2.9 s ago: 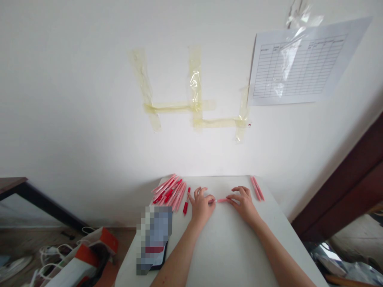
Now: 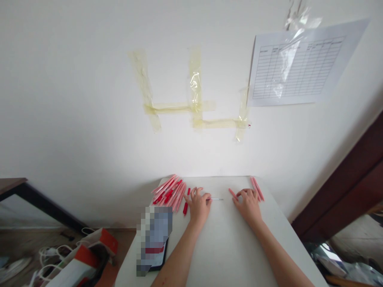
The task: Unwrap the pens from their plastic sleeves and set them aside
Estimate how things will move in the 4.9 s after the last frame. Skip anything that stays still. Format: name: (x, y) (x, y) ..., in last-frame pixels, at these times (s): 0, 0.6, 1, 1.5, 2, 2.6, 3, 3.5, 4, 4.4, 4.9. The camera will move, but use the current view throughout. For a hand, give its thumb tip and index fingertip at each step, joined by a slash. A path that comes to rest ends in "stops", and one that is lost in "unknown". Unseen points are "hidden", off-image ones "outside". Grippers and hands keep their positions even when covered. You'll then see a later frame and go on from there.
right hand: (235, 197)/(238, 196) (229, 201)/(225, 197) (227, 202)/(225, 202) (230, 200)/(228, 199) (233, 198)/(232, 198) (234, 197)/(233, 198) (233, 198)/(235, 200) (232, 195)/(233, 197) (232, 195)/(233, 198) (232, 196)/(232, 194) (230, 199)/(226, 193)

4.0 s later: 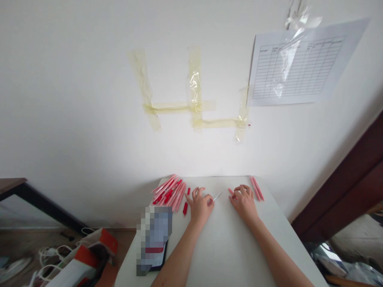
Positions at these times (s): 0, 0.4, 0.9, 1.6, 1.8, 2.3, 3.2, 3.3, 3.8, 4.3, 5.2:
thin clear plastic sleeve: (216, 197) (215, 197) (219, 199) (222, 198) (225, 193) stops
pink translucent pen: hidden hidden hidden hidden hidden hidden hidden hidden (211, 204) (211, 202) (220, 200)
right hand: (232, 195)/(233, 198) (232, 196)/(232, 194) (230, 199)/(226, 193) (233, 198)/(230, 197) (236, 197)/(236, 198) (233, 201)/(235, 205) (231, 202)/(234, 206) (231, 201)/(234, 205) (233, 199)/(234, 202) (233, 199)/(233, 199) (229, 200)/(227, 199)

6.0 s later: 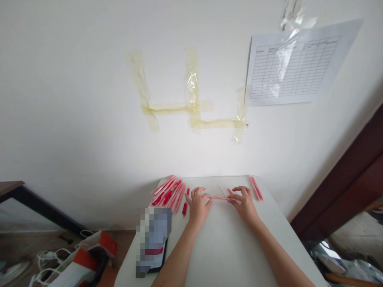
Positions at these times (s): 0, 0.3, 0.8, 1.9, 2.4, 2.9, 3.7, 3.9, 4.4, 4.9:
left hand: (210, 201)/(211, 199) (210, 201)/(212, 197) (208, 200)/(211, 197) (211, 196)/(212, 193) (210, 196)/(211, 193) (207, 195)/(209, 193) (205, 193)/(206, 192) (206, 193)/(207, 192) (208, 193)/(209, 191) (204, 192)/(205, 190)

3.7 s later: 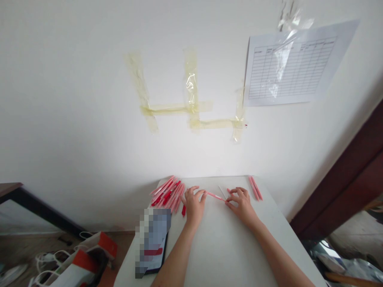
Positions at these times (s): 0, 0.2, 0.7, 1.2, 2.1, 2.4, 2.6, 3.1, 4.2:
left hand: (204, 194)/(206, 193) (205, 194)/(206, 193) (207, 194)/(209, 191) (203, 192)/(204, 190) (206, 199)/(206, 198) (206, 199)/(207, 196) (205, 199)/(205, 196) (207, 199)/(207, 198) (215, 201)/(210, 194)

